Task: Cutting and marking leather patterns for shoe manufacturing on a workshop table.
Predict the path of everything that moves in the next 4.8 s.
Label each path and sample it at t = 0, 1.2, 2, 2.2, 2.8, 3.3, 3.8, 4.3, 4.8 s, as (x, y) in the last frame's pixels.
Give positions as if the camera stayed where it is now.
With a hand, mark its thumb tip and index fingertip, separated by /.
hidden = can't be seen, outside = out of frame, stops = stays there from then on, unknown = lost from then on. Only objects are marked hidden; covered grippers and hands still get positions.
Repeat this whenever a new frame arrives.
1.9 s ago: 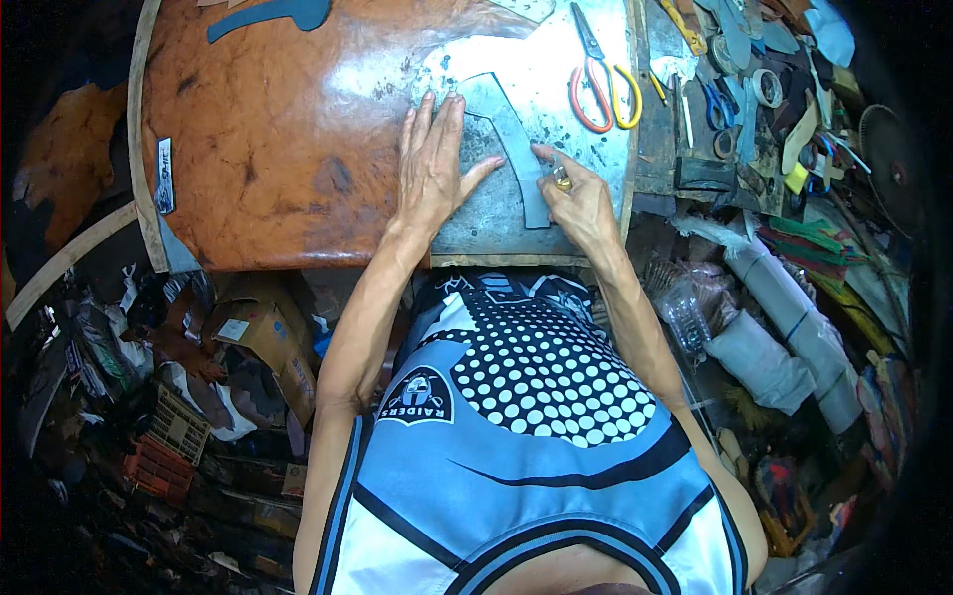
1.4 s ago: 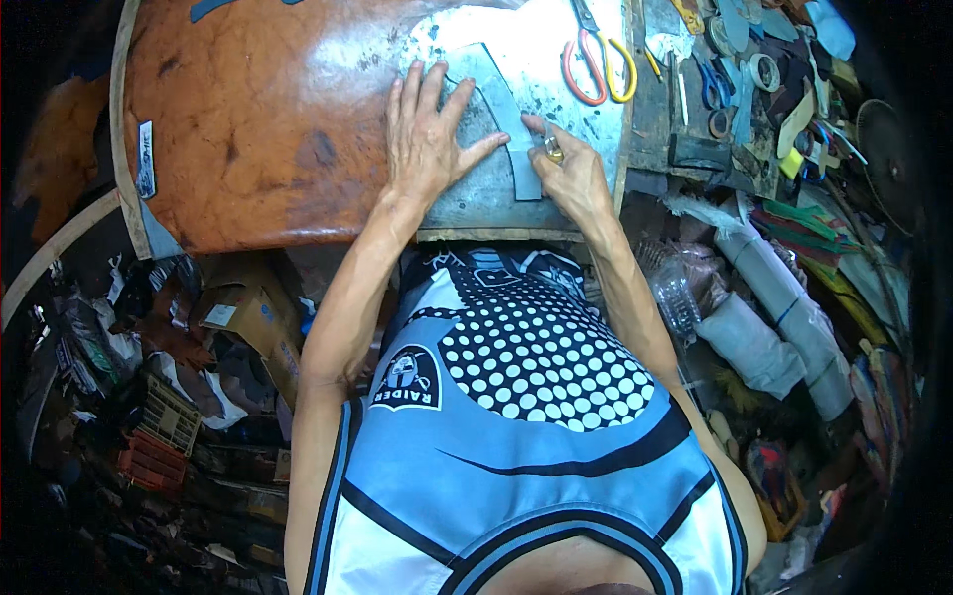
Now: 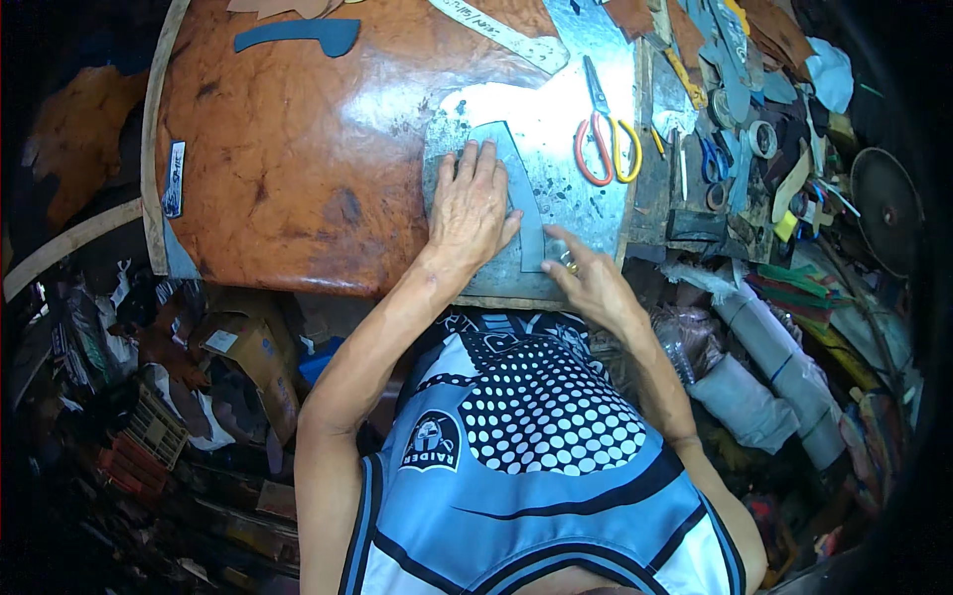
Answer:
cutting knife with brass collar: (569, 262) (506, 126) (518, 127) (517, 128) (524, 139) (534, 157) (534, 160) (544, 184) (554, 219)
left hand: (518, 212)/(497, 162) (520, 218)/(503, 157) (515, 218)/(502, 153) (509, 221)/(497, 153) (506, 219)/(495, 154) (518, 215)/(510, 151) (519, 213)/(512, 150) (520, 209)/(514, 152) (528, 209)/(521, 170)
right hand: (552, 261)/(555, 224) (518, 128)/(500, 117) (534, 130)/(519, 118) (533, 129)/(517, 117) (537, 155)/(523, 129) (538, 165)/(533, 137) (539, 164)/(533, 136) (549, 193)/(545, 168) (559, 227)/(556, 203)

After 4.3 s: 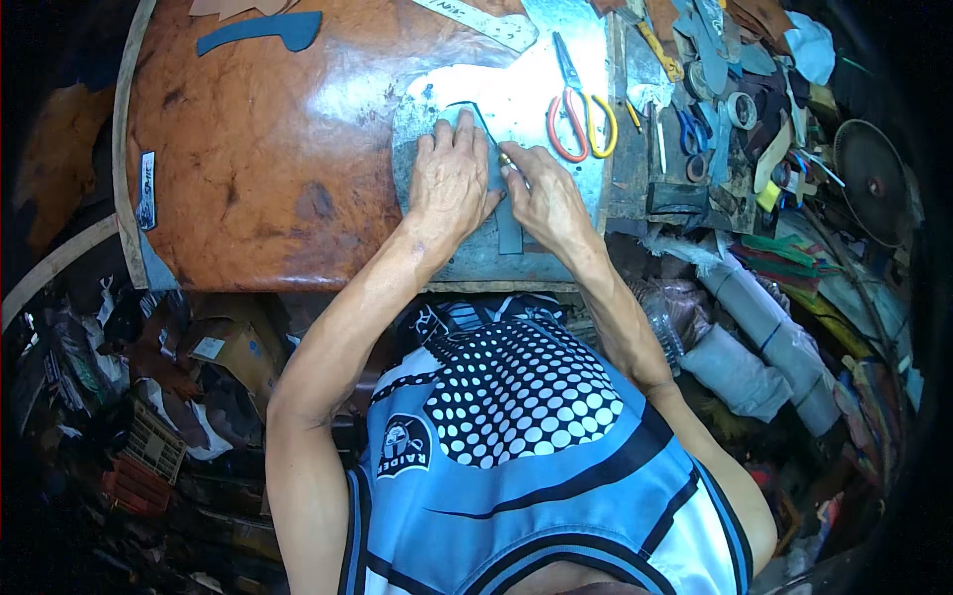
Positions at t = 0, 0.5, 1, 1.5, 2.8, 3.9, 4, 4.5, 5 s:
grey curved leather pattern piece: (494, 170) (494, 170) (494, 170) (494, 170) (494, 170) (507, 148) (518, 152) (506, 179) (453, 161)
cutting knife with brass collar: (508, 162) (521, 197) (536, 242) (539, 215) (533, 267) (545, 180) (567, 188) (567, 187) (572, 156)
left hand: (486, 189)/(476, 133) (494, 189)/(484, 150) (500, 186)/(488, 161) (509, 212)/(504, 191) (523, 229)/(532, 222) (473, 190)/(462, 168) (479, 159)/(461, 153) (494, 148)/(513, 152) (432, 129)/(453, 126)
right hand: (513, 170)/(507, 146) (525, 205)/(521, 181) (539, 248)/(539, 226) (539, 223)/(541, 201) (531, 274)/(538, 257) (520, 185)/(527, 178) (537, 188)/(535, 186) (538, 196)/(537, 190) (539, 158)/(542, 154)

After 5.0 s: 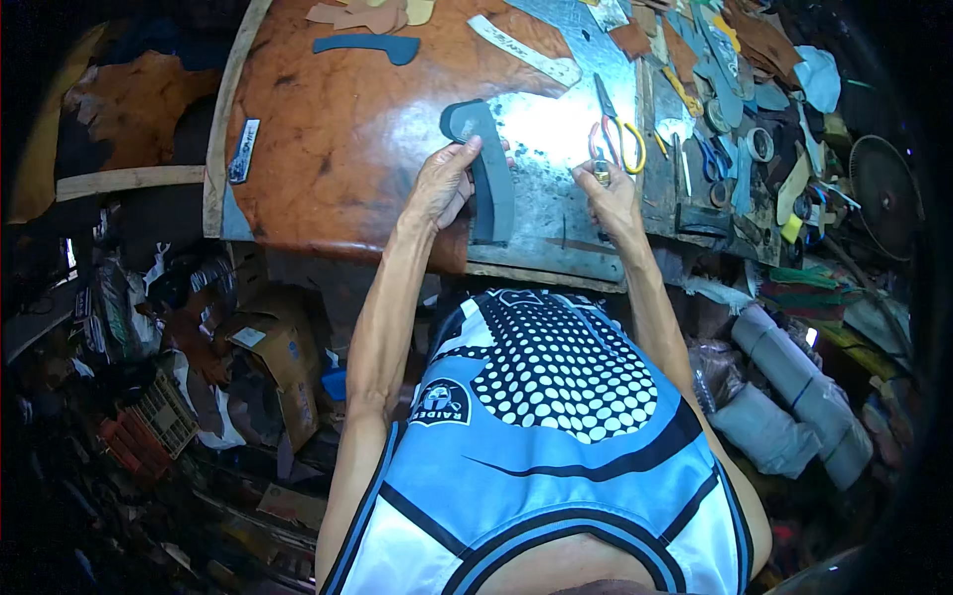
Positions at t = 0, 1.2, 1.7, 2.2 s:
grey curved leather pattern piece: (496, 165) (441, 204) (436, 229) (468, 192)
cutting knife with brass collar: (602, 173) (580, 191) (536, 199) (543, 222)
left hand: (480, 135)/(499, 137) (439, 198)/(463, 174) (426, 236)/(448, 212) (410, 218)/(440, 228)
right hand: (571, 171)/(576, 171) (568, 192)/(577, 193) (500, 199)/(511, 193) (510, 192)/(523, 192)

